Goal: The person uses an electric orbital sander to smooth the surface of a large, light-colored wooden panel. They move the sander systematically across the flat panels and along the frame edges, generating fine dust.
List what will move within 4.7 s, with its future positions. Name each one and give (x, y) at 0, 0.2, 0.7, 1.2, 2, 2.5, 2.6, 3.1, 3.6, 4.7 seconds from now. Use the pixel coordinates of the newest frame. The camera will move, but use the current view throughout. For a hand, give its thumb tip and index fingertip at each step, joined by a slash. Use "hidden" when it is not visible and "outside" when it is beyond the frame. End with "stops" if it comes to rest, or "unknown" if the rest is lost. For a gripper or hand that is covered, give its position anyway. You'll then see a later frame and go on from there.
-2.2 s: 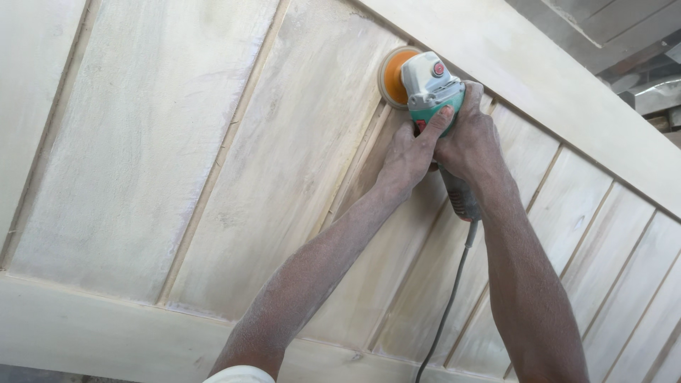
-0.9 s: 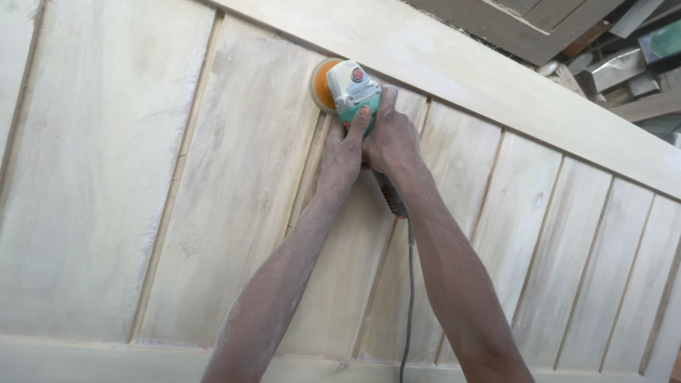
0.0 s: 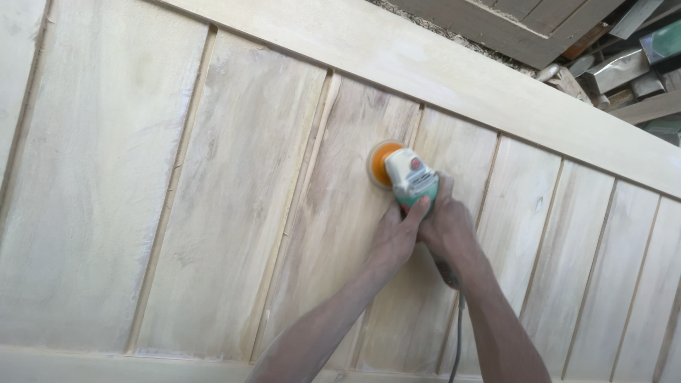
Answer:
teal and white electric sander with orange disc: (415, 189) (401, 188) (374, 127) (405, 141) (367, 146) (422, 155) (408, 171) (385, 137) (397, 158) (400, 228)
left hand: (424, 199)/(412, 199) (411, 195)/(400, 201) (380, 134)/(379, 146) (414, 147)/(404, 162) (376, 156)/(373, 153) (431, 161)/(418, 166) (419, 182)/(411, 187) (395, 145)/(395, 150) (405, 165)/(402, 166) (409, 242)/(396, 230)
right hand: (403, 213)/(441, 173) (390, 215)/(428, 170) (368, 160)/(406, 115) (396, 167)/(433, 130) (371, 184)/(396, 131) (410, 173)/(447, 142) (401, 201)/(435, 158) (386, 169)/(413, 121) (392, 189)/(422, 143) (393, 259)/(423, 210)

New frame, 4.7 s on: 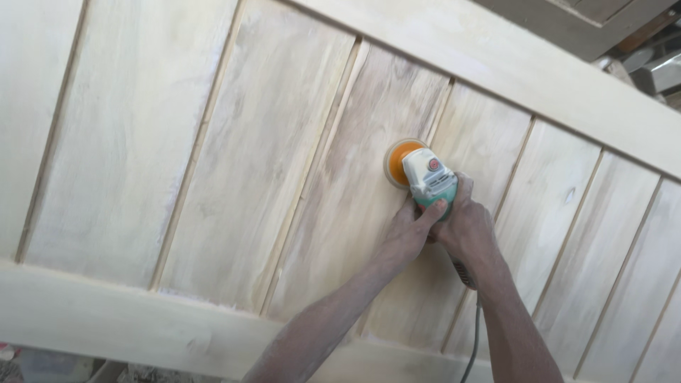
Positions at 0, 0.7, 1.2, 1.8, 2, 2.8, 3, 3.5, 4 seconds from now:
teal and white electric sander with orange disc: (434, 190) (376, 340) (371, 356) (311, 337) (295, 332) (365, 352) (331, 343) (322, 340) (311, 352)
left hand: (443, 202)/(429, 195) (379, 366)/(377, 338) (373, 380)/(370, 359) (312, 359)/(322, 337) (297, 356)/(308, 333) (370, 379)/(367, 357) (337, 363)/(339, 341) (329, 364)/(333, 340) (318, 372)/(323, 349)
right hand: (422, 222)/(461, 176) (368, 368)/(399, 318) (366, 379)/(392, 336) (310, 377)/(335, 314) (302, 370)/(321, 307) (366, 381)/(389, 332) (331, 380)/(354, 321) (329, 374)/(345, 318) outside/(334, 325)

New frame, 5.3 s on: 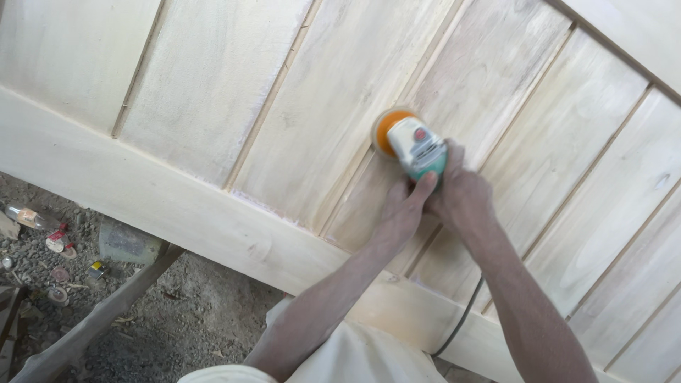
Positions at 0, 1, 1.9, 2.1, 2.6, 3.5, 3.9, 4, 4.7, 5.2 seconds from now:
teal and white electric sander with orange disc: (424, 159) (401, 225) (377, 262) (389, 270) (429, 256) (408, 288) (408, 276) (408, 268) (491, 120) (542, 26)
left hand: (432, 174)/(429, 177) (399, 246)/(401, 235) (381, 281)/(383, 261) (396, 290)/(397, 272) (438, 276)/(434, 253) (416, 307)/(420, 297) (414, 296)/(419, 288) (416, 284)/(419, 273) (384, 299)/(390, 280) (401, 278)/(403, 266)
right hand: (414, 196)/(455, 141) (394, 268)/(425, 213) (381, 299)/(403, 240) (394, 304)/(417, 251) (426, 286)/(458, 239) (407, 311)/(436, 269) (407, 302)/(435, 259) (409, 293)/(437, 250) (478, 146)/(524, 99) (525, 73)/(579, 15)

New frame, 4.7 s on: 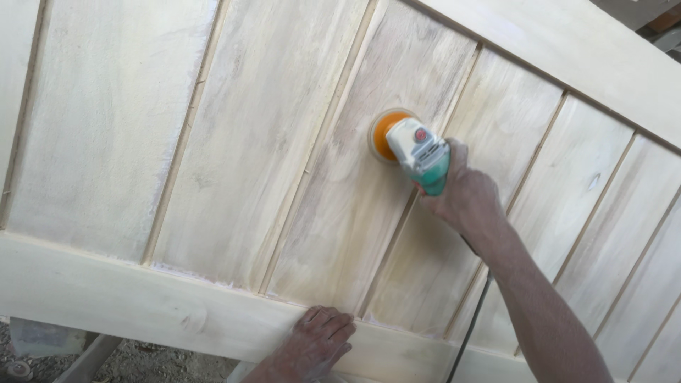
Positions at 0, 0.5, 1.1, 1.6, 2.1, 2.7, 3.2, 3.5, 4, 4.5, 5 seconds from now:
teal and white electric sander with orange disc: (428, 163) (463, 70) (378, 228) (329, 285) (391, 140) (459, 47) (435, 153) (395, 222) (366, 290) (339, 304) (250, 283)
left hand: (347, 350)/(352, 329) (362, 326)/(363, 312) (368, 277)/(371, 260) (349, 305)/(351, 275) (408, 163)/(408, 156) (471, 70)/(463, 77) (443, 177)/(437, 173) (404, 251)/(402, 238) (376, 320)/(376, 302) (345, 335)/(346, 315) (251, 319)/(261, 294)
right hand: (418, 189)/(455, 141) (455, 114)/(495, 59) (379, 261)/(405, 203) (354, 307)/(355, 250) (397, 167)/(423, 115) (448, 85)/(494, 41) (422, 181)/(466, 139) (388, 258)/(424, 208) (363, 320)/(394, 276) (329, 334)/(366, 289) (246, 309)/(279, 266)

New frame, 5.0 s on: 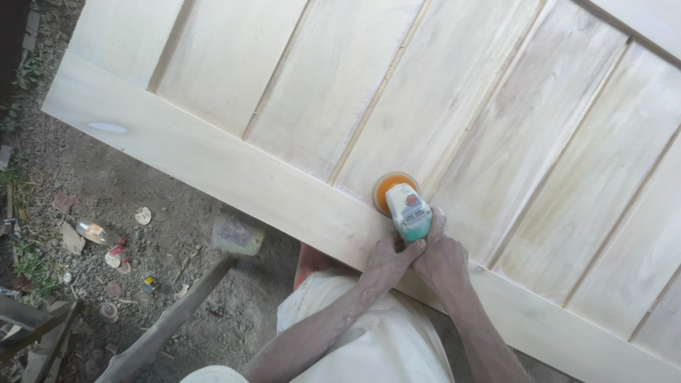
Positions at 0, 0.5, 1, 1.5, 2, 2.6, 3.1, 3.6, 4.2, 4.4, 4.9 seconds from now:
teal and white electric sander with orange disc: (413, 219) (375, 195) (418, 213) (406, 216) (383, 176) (385, 160) (429, 99) (460, 32) outside outside outside
left hand: (423, 243)/(415, 234) (387, 217)/(382, 210) (427, 240)/(417, 232) (414, 238)/(406, 232) (395, 199)/(390, 197) (403, 179)/(397, 171) (446, 109)/(433, 113) (478, 33)/(462, 61) outside outside/(516, 4) outside/(555, 26)
right hand: (408, 241)/(439, 208) (374, 217)/(402, 180) (414, 235)/(444, 203) (409, 236)/(432, 202) (390, 201)/(407, 160) (399, 182)/(412, 138) (432, 121)/(452, 76) (455, 58)/(484, 13) (501, 14)/outside (513, 9)/outside (556, 20)/outside

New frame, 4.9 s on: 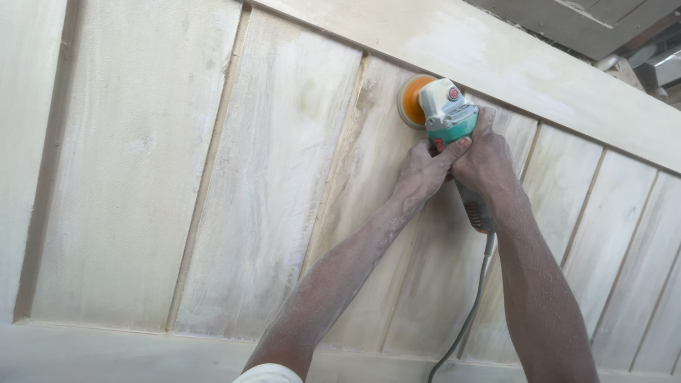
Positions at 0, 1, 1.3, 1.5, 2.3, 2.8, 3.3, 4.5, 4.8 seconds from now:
teal and white electric sander with orange disc: (452, 122) (438, 128) (461, 162) (439, 189) (422, 203) (438, 144) (374, 265) (354, 243) (368, 174)
left hand: (467, 144)/(447, 154) (453, 148)/(437, 153) (480, 184)/(461, 178) (455, 213)/(442, 207) (438, 226)/(430, 211) (452, 163)/(445, 173) (387, 288)/(384, 271) (370, 265)/(373, 263) (384, 195)/(386, 196)
right hand: (447, 155)/(479, 110) (427, 148)/(471, 122) (447, 183)/(488, 157) (429, 216)/(466, 180) (421, 228)/(452, 183) (434, 171)/(468, 130) (386, 289)/(398, 238) (372, 269)/(379, 213) (372, 202)/(391, 151)

